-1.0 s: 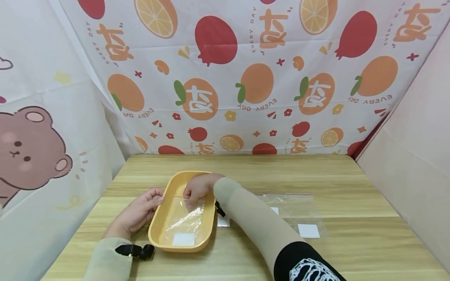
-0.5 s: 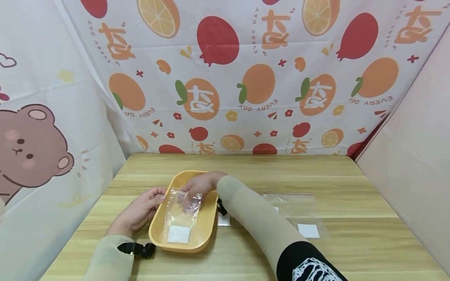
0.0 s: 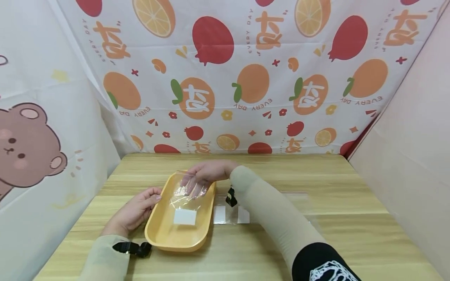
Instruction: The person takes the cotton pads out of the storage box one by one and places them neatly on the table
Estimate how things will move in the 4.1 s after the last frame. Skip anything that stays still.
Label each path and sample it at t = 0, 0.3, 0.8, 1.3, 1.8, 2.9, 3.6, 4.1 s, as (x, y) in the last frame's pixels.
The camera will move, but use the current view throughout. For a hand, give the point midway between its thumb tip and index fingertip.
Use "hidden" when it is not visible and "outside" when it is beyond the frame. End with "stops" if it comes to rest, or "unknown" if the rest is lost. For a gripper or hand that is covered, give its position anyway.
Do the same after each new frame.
clear zip bag with white cotton pad: (188, 201) (209, 189) (267, 195) (318, 209) (347, 222) (336, 215) stops
right hand: (174, 185) (198, 171) (252, 178) (302, 194) (326, 207) (316, 199) (310, 197) (309, 197)

